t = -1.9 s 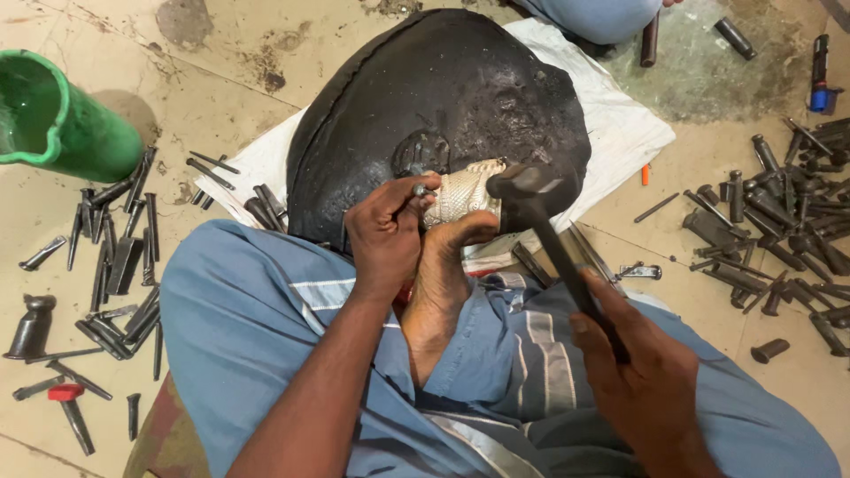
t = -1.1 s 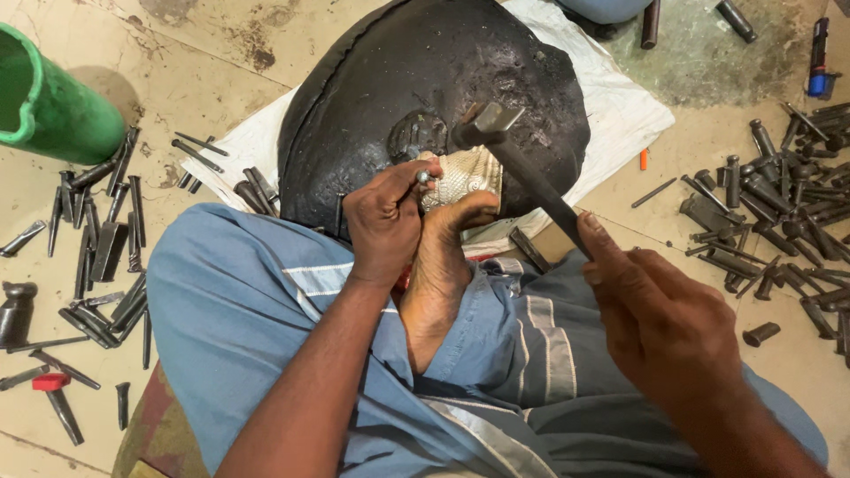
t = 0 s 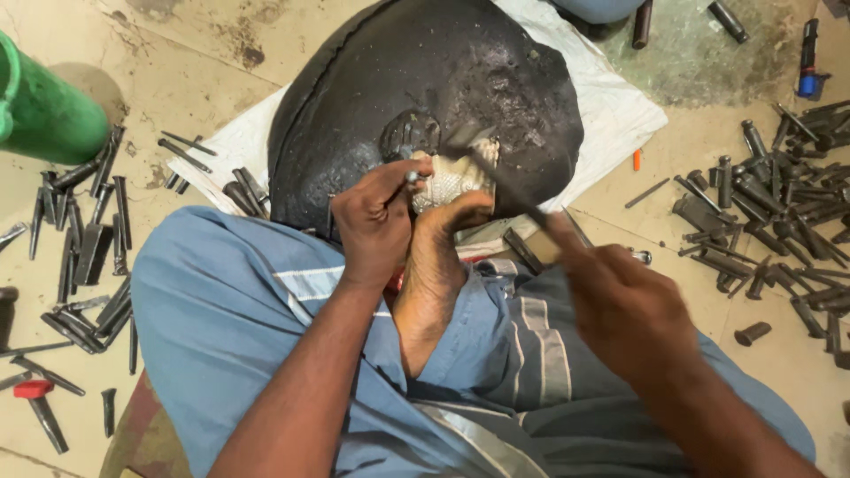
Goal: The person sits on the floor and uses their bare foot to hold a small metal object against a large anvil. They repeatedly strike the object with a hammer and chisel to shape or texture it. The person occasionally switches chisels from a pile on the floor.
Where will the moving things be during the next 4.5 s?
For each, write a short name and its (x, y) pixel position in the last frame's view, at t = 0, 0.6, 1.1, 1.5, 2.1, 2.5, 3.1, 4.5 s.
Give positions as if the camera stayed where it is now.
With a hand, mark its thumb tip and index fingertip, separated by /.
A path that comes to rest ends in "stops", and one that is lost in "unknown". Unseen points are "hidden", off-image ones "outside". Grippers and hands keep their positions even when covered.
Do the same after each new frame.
black-handled hammer: (518, 199) (597, 159) (613, 141) (607, 141) (612, 138) (494, 194) (619, 128) (622, 117)
small steel chisel: (412, 178) (413, 175) (406, 168) (411, 171) (409, 164) (413, 171) (410, 162) (404, 154)
left hand: (407, 184)/(424, 160) (405, 182)/(421, 160) (414, 169)/(419, 153) (409, 176)/(420, 157) (418, 167)/(421, 152) (412, 175)/(419, 156) (419, 168)/(422, 154) (414, 163)/(418, 150)
right hand: (575, 271)/(563, 227) (630, 249)/(639, 204) (631, 235)/(654, 183) (628, 245)/(649, 191) (633, 229)/(655, 173) (577, 258)/(564, 204) (642, 236)/(659, 176) (640, 226)/(654, 155)

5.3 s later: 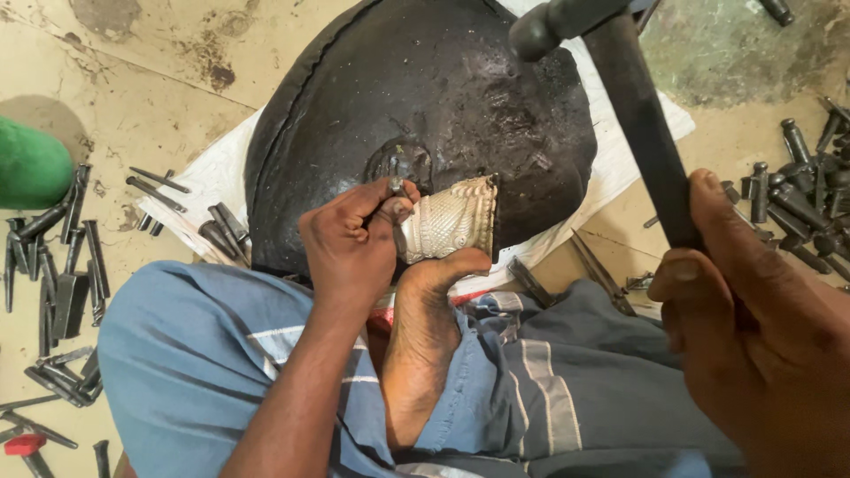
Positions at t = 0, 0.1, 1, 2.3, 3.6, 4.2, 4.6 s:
black-handled hammer: (648, 139) (665, 136) (543, 184) (476, 138) (520, 300) (641, 350) (597, 287)
small steel chisel: (394, 189) (400, 190) (358, 181) (368, 202) (421, 224) stops
embossed silver ornament: (449, 219) (449, 219) (442, 222) (442, 199) (450, 197) stops
left hand: (401, 200)/(406, 182) (402, 201)/(407, 182) (372, 184)/(377, 181) (379, 208)/(379, 188) (438, 237)/(429, 212) (444, 243)/(432, 218) (428, 239)/(434, 216)
right hand: (685, 266)/(706, 184) (702, 261)/(718, 180) (486, 236)/(517, 214) (478, 202)/(492, 173) (575, 369)/(588, 322) (590, 370)/(621, 324) (600, 364)/(635, 323)

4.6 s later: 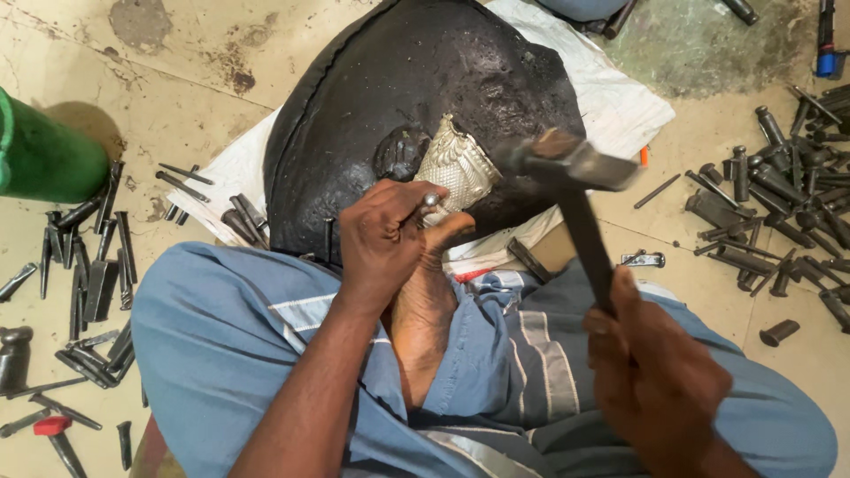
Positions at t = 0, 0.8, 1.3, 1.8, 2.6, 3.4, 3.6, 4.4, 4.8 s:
black-handled hammer: (588, 246) (626, 221) (547, 221) (517, 247) (525, 225) (537, 214) (618, 198) (706, 198) (652, 199)
small steel chisel: (430, 202) (403, 188) (421, 194) (427, 200) (421, 194) (417, 188) (394, 177) (434, 194) (432, 188)
left hand: (433, 215)/(438, 191) (409, 190)/(413, 173) (408, 205)/(429, 184) (411, 211)/(430, 187) (406, 207)/(425, 180) (401, 196)/(424, 174) (397, 181)/(410, 167) (472, 235)/(434, 185) (422, 200)/(431, 174)
right hand: (596, 318)/(624, 272) (618, 301)/(643, 246) (583, 308)/(591, 251) (583, 310)/(578, 266) (577, 305)/(573, 265) (583, 298)/(582, 244) (646, 304)/(664, 236) (697, 289)/(699, 240) (652, 286)/(664, 277)

